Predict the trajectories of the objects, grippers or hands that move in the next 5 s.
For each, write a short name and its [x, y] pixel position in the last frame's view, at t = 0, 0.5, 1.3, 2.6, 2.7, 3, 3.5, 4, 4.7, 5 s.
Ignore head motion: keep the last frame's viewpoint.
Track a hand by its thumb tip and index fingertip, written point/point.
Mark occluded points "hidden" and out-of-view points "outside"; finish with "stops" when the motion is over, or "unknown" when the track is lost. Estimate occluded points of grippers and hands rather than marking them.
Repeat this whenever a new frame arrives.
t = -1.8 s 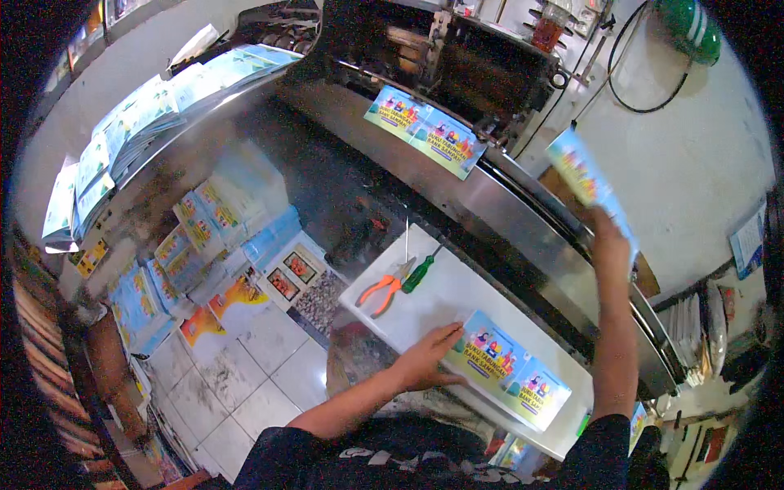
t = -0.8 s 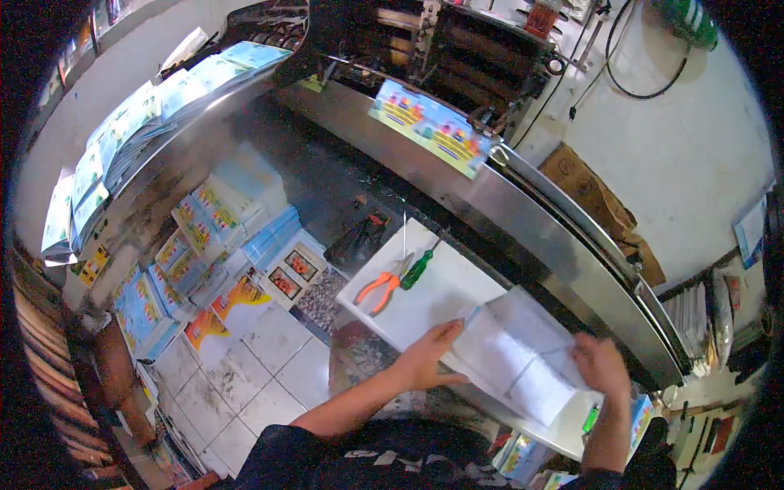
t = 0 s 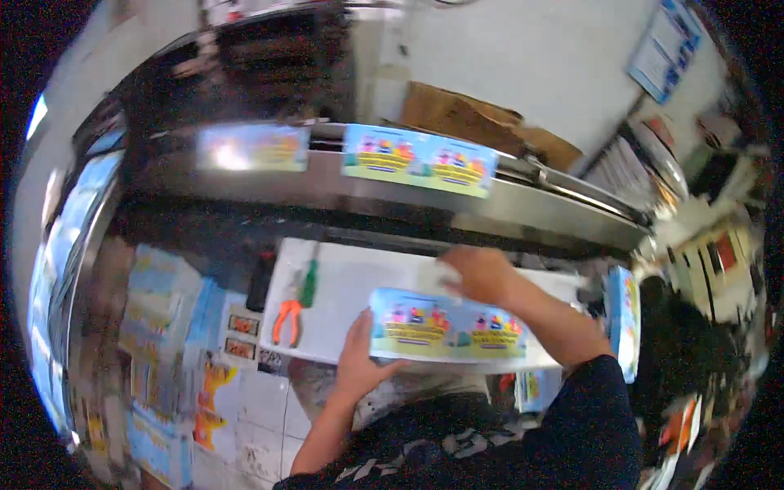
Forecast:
colorful blue booklet: [447, 327] [445, 331] [413, 148] [239, 154] [239, 154] [239, 154] [239, 154] hidden hidden hidden
colorful blue booklet: hidden hidden [450, 327] [422, 71] [385, 129] [158, 207] stops
colorful blue booklet: hidden hidden hidden [446, 330] [446, 330] [446, 330] [429, 321] [485, 84] [421, 164] [421, 164]
colorful blue booklet: hidden hidden hidden hidden hidden hidden hidden [445, 328] [430, 330] [424, 334]
left hand: [406, 363]/[368, 313] [399, 364]/[357, 314] [404, 360]/[371, 313] [414, 355]/[383, 307] stops
right hand: [447, 287]/[442, 261] [462, 364]/[454, 317] [453, 171]/[432, 152] [532, 116]/[515, 88] [488, 141]/[470, 122] [469, 259]/[466, 239] [472, 352]/[457, 313] [544, 114]/[536, 90] [472, 349]/[459, 309] [482, 338]/[468, 299]

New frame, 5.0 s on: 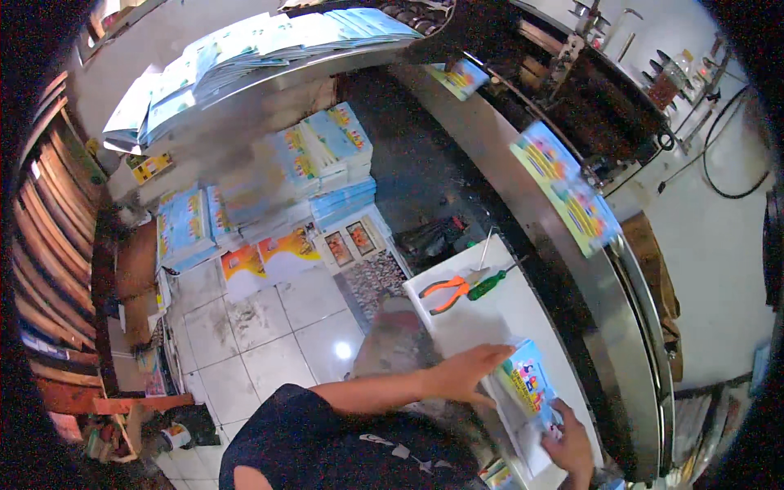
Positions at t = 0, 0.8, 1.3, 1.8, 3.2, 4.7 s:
colorful blue booklet: [533, 402] [626, 284] [609, 259] [609, 259] hidden hidden
colorful blue booklet: hidden [532, 407] [528, 399] [674, 329] [538, 148] hidden
colorful blue booklet: hidden hidden hidden [532, 409] [614, 368] [537, 148]
colorful blue booklet: hidden hidden hidden hidden [531, 408] [622, 360]
right hand: [540, 437]/[560, 405] [618, 331]/[627, 311] [528, 440]/[557, 399] [699, 368]/[707, 346] [651, 389]/[657, 377] [664, 375]/[667, 360]

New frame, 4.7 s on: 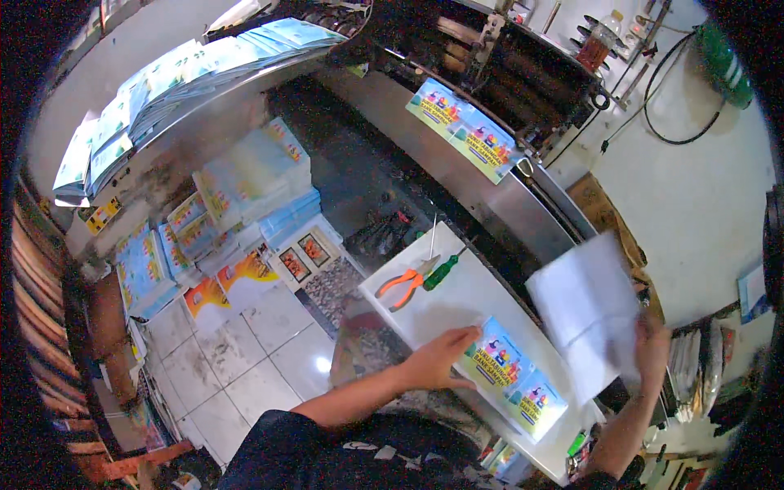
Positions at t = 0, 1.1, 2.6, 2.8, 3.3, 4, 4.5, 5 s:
colorful blue booklet: [590, 316] [546, 214] [546, 214] [546, 214] hidden hidden hidden hidden
colorful blue booklet: [512, 379] [503, 367] [548, 211] [548, 211] [548, 211] [548, 211] hidden hidden
colorful blue booklet: hidden hidden [506, 373] [508, 372] [585, 320] [464, 130] stops
left hand: [470, 387]/[477, 329] [479, 381]/[480, 327] [473, 368]/[466, 325] [474, 365]/[466, 322] [475, 377]/[472, 323] [474, 378]/[470, 329] [472, 371]/[469, 325] [480, 361]/[478, 323]
right hand: [639, 320]/[639, 306] [516, 404]/[527, 370] [492, 419]/[519, 380] [490, 418]/[520, 382] [638, 328]/[638, 314] [505, 412]/[526, 370] [494, 415]/[517, 382] [507, 403]/[521, 376]

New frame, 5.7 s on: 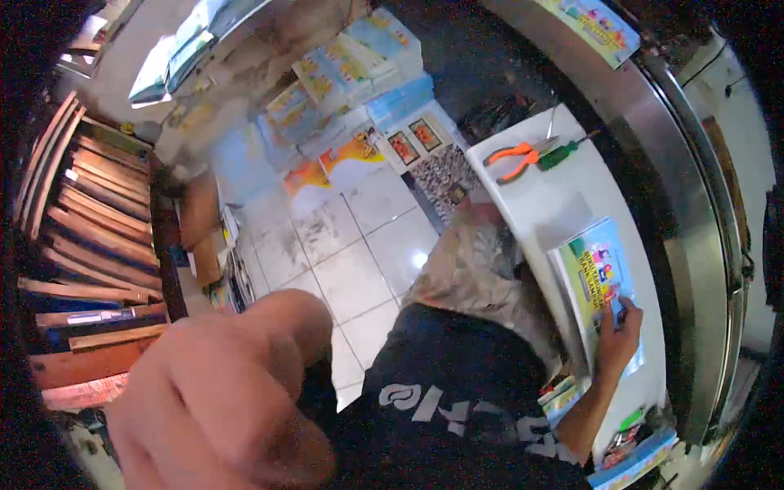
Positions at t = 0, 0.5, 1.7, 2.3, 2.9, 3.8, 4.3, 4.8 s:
colorful blue booklet: [603, 298] [603, 298] [603, 298] [626, 315] [722, 199] [603, 20] stops
colorful blue booklet: hidden hidden hidden hidden [602, 308] [602, 308] [702, 252] [593, 15]
right hand: [613, 307]/[624, 299] [609, 313]/[622, 304] [582, 345]/[612, 319] [595, 352]/[619, 324] [717, 243]/[719, 219] [578, 355]/[620, 318] [727, 320]/[734, 307] [664, 280]/[682, 252]

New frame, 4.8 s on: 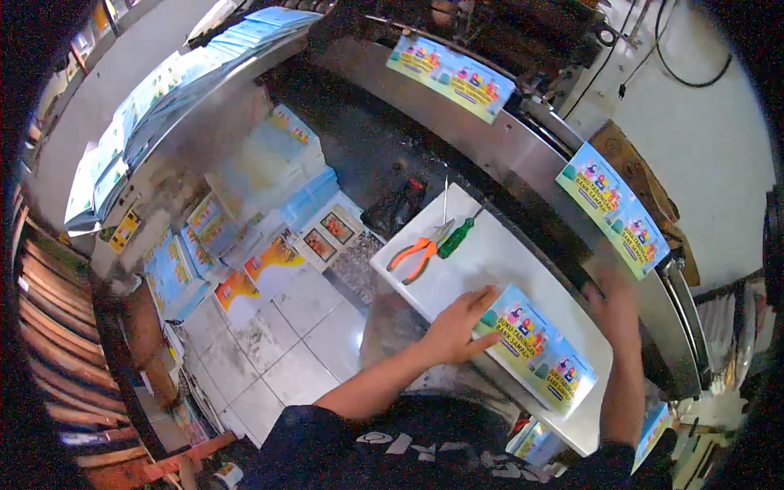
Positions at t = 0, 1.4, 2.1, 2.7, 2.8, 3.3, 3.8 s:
colorful blue booklet: [537, 350] [534, 342] [471, 85] stops
colorful blue booklet: hidden hidden [534, 348] [534, 348] [534, 345] [538, 350] [621, 205]
left hand: [498, 338]/[494, 290] [496, 331]/[493, 290] [493, 324]/[488, 286] [494, 330]/[490, 289] [496, 329]/[492, 288] [489, 326]/[490, 286] [492, 320]/[490, 284]
right hand: [590, 299]/[601, 267] [537, 383]/[556, 346] [600, 265]/[602, 248] [529, 394]/[553, 353] [524, 399]/[547, 361] [577, 372]/[575, 360] [625, 235]/[625, 222]

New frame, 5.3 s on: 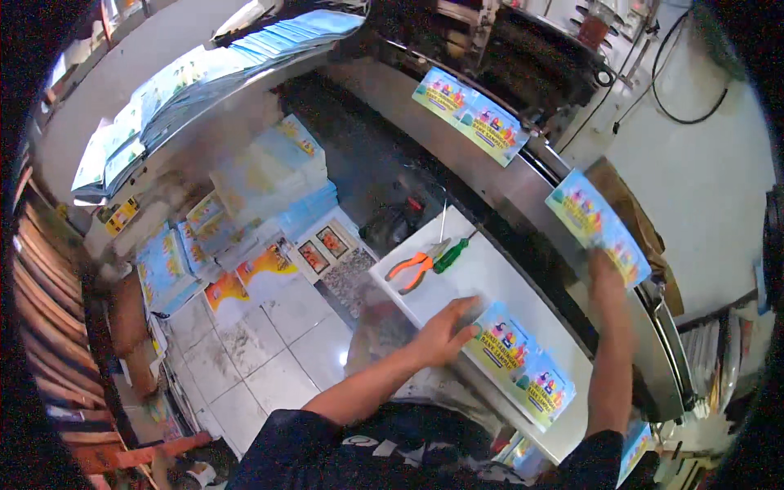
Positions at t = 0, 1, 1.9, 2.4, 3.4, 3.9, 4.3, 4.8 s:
colorful blue booklet: [597, 228] [461, 117] [461, 117] hidden hidden hidden hidden hidden
colorful blue booklet: [521, 364] [602, 266] [529, 169] [529, 169] [529, 169] hidden hidden hidden
colorful blue booklet: hidden [516, 361] [512, 353] [613, 250] [460, 114] stops
colorful blue booklet: hidden hidden hidden [516, 361] [512, 351] [596, 277] [592, 220] [554, 191]
right hand: [596, 266]/[598, 248] [651, 290]/[652, 268] [512, 400]/[528, 364] [660, 278]/[662, 256] [514, 396]/[528, 357] [644, 301]/[643, 283] [597, 255]/[593, 236] [510, 395]/[527, 355]

